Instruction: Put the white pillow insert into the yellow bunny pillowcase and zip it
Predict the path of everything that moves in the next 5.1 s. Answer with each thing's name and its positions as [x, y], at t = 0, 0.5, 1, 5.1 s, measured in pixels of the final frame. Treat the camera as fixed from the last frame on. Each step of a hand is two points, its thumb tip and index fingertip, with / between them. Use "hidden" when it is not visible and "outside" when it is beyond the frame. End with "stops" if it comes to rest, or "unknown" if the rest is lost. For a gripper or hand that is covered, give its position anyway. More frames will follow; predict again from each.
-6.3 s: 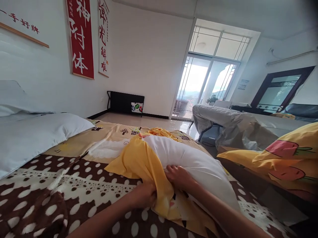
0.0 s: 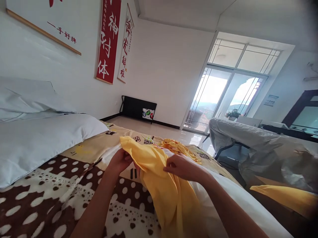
yellow bunny pillowcase: [160, 180] [164, 189] [164, 187] [143, 190]
left hand: [133, 149]/[128, 151] [143, 153]/[138, 155] [144, 157]/[139, 156] unknown
right hand: [161, 161]/[167, 168] [142, 149]/[149, 152] [144, 142]/[153, 146] [121, 140]/[120, 143]

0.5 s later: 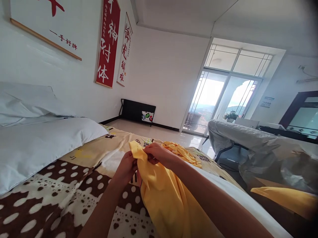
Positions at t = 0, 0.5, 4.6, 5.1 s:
yellow bunny pillowcase: [164, 192] [164, 189] [143, 193] [154, 196]
right hand: [142, 152]/[148, 155] [144, 145]/[152, 149] [121, 143]/[120, 146] [133, 143]/[131, 148]

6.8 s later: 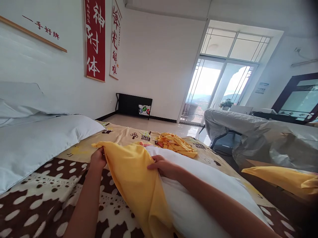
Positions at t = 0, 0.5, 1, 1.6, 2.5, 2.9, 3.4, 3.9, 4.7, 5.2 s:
yellow bunny pillowcase: [138, 182] [143, 178] [150, 173] [152, 177] [143, 166] [147, 176] [135, 178] [138, 179] [148, 157] [150, 158]
white pillow insert: [199, 192] [199, 192] [199, 192] [199, 192] [199, 192] [199, 192] [199, 192] [192, 190] [217, 185] [231, 186]
left hand: [106, 147]/[106, 146] [103, 147]/[104, 148] [105, 149]/[102, 153] unknown
right hand: [147, 169]/[145, 165] [150, 167]/[148, 166] [163, 153]/[162, 152] [163, 153]/[159, 155] [166, 231]/[152, 200] [186, 183]/[183, 181] [170, 158]/[168, 156] [179, 156]/[182, 161] [220, 164]/[221, 164] [210, 147]/[210, 155]

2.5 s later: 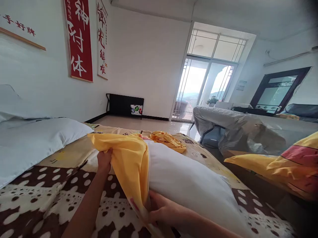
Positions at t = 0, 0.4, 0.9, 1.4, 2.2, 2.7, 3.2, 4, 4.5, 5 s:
yellow bunny pillowcase: [130, 165] [134, 174] [124, 178] [124, 178] [132, 156] [134, 156] [129, 161] [142, 158] [139, 162] [139, 165]
white pillow insert: [189, 184] [189, 184] [189, 184] [177, 183] [188, 174] [203, 174] [194, 175] [204, 180] [204, 180] [214, 187]
left hand: [113, 148]/[111, 147] [106, 154]/[105, 153] [102, 171]/[100, 170] [106, 158]/[102, 162] [130, 155]/[132, 148] [108, 138]/[110, 136] [95, 138]/[94, 139] [98, 142]/[98, 142] [91, 139]/[103, 133] [108, 151]/[110, 149]
right hand: [148, 223]/[137, 197] [167, 176]/[165, 175] [156, 155]/[155, 153] [166, 152]/[170, 157] [197, 155]/[198, 155] [187, 141]/[188, 148] [132, 144]/[130, 148] [177, 125]/[176, 128] [183, 126]/[184, 132] [184, 153]/[179, 153]

